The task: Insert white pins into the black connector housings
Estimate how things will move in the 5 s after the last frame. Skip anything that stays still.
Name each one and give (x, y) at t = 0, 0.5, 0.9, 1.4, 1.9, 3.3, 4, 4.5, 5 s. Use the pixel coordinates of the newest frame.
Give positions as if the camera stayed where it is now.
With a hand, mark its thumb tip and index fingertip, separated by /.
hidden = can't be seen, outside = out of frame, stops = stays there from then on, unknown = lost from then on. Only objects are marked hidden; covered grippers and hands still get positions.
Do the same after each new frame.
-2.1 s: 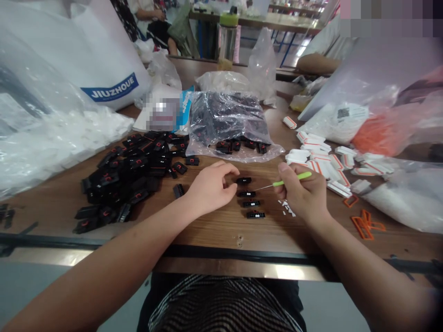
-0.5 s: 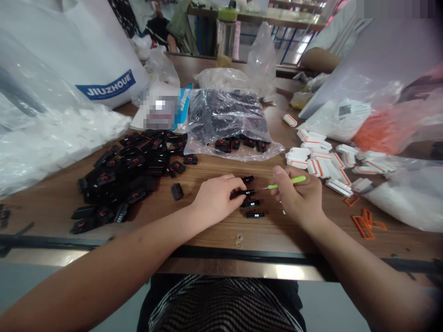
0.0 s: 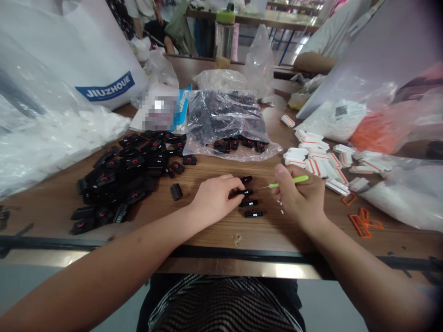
green-handled pick tool: (287, 183) (281, 181) (293, 179) (291, 193) (289, 193) (309, 191) (300, 208) (298, 209) (309, 216)
left hand: (242, 196)/(244, 193) (242, 196)/(244, 193) (240, 195)/(243, 189) (247, 206)/(247, 202) (245, 205)/(246, 202) (245, 205)/(246, 201) (254, 220)/(254, 216) stops
right hand: (276, 168)/(274, 188) (270, 167)/(270, 186) (281, 163)/(281, 184) (281, 178)/(278, 197) (279, 179)/(277, 199) (293, 175)/(291, 198) (287, 192)/(286, 212) (286, 193)/(285, 214) (295, 200)/(292, 220)

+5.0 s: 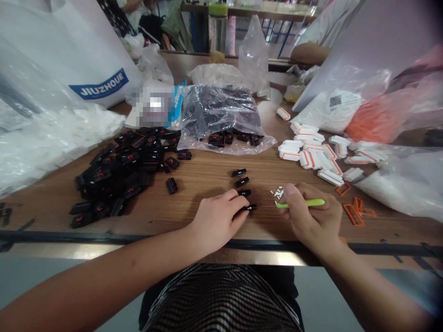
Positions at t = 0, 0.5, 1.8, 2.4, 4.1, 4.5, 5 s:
green-handled pick tool: (298, 204) (292, 202) (364, 185) (342, 170) stops
left hand: (246, 211)/(247, 209) (246, 211)/(247, 209) (181, 176)/(185, 176) (229, 147)/(222, 146) (236, 202)/(238, 198) stops
right hand: (284, 189)/(282, 209) (280, 187)/(277, 207) (350, 174)/(346, 181) (327, 168)/(329, 163) (289, 189)/(290, 194) (289, 176)/(290, 179) (276, 180)/(279, 188)

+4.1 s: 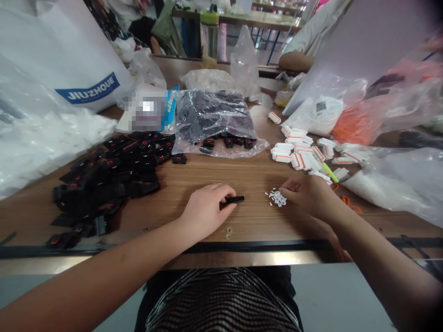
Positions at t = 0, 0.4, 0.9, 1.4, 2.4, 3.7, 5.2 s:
right hand: (283, 190)/(284, 195) (282, 177)/(284, 180) (270, 182)/(274, 189) (273, 180)/(269, 180) (247, 197)/(247, 200) (264, 191)/(259, 190) (248, 194)/(249, 198)

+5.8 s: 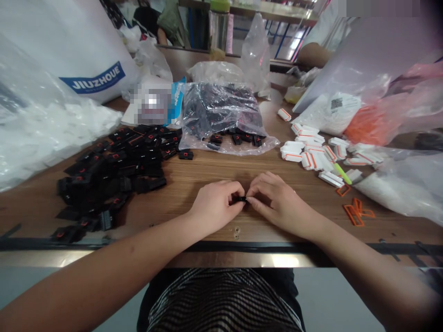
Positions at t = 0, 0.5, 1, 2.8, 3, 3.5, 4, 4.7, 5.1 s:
black connector housing: (241, 198) (241, 199) (240, 199) (245, 206) stops
left hand: (242, 203)/(241, 202) (241, 203)/(242, 201) (240, 203)/(242, 202) (237, 195)/(241, 187) (237, 194)/(240, 190) stops
right hand: (251, 199)/(251, 201) (253, 200)/(247, 202) (253, 204)/(248, 204) (289, 193)/(292, 202) (284, 190)/(286, 195) (248, 189)/(248, 191) (250, 192)/(246, 195) (278, 187)/(275, 191) (282, 185)/(277, 187)

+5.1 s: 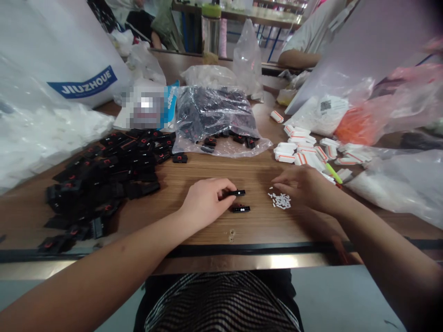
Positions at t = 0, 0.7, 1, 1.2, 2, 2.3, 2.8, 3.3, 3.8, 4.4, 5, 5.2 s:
black connector housing: hidden hidden hidden hidden hidden hidden (247, 141) (228, 182) (234, 187) stops
left hand: (231, 197)/(234, 194) (232, 197)/(234, 193) (232, 198)/(235, 194) (232, 198)/(234, 195) (232, 198)/(235, 195) (232, 198)/(235, 195) (231, 203)/(233, 202) (227, 188)/(231, 178) (231, 190)/(233, 187) stops
right hand: (275, 186)/(271, 188) (272, 188)/(270, 192) (262, 187)/(262, 191) (243, 192)/(243, 195) (241, 195)/(238, 199) (239, 197)/(239, 202) (247, 143)/(253, 139) (233, 181)/(232, 185) (273, 192)/(270, 193) (271, 193)/(271, 196) (250, 184)/(251, 188) (239, 187)/(240, 190)

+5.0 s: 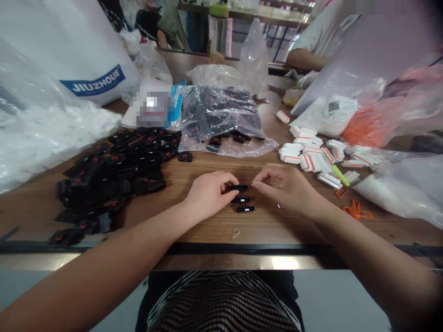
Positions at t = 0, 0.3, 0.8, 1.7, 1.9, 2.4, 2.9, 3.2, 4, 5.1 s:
right hand: (255, 184)/(256, 188) (244, 187)/(245, 190) (244, 187)/(245, 190) (244, 187)/(244, 190) (244, 188)/(243, 191) (266, 181)/(261, 182) (298, 195)/(295, 197) (301, 190)/(293, 189) (259, 187)/(259, 190) (244, 192)/(241, 195)

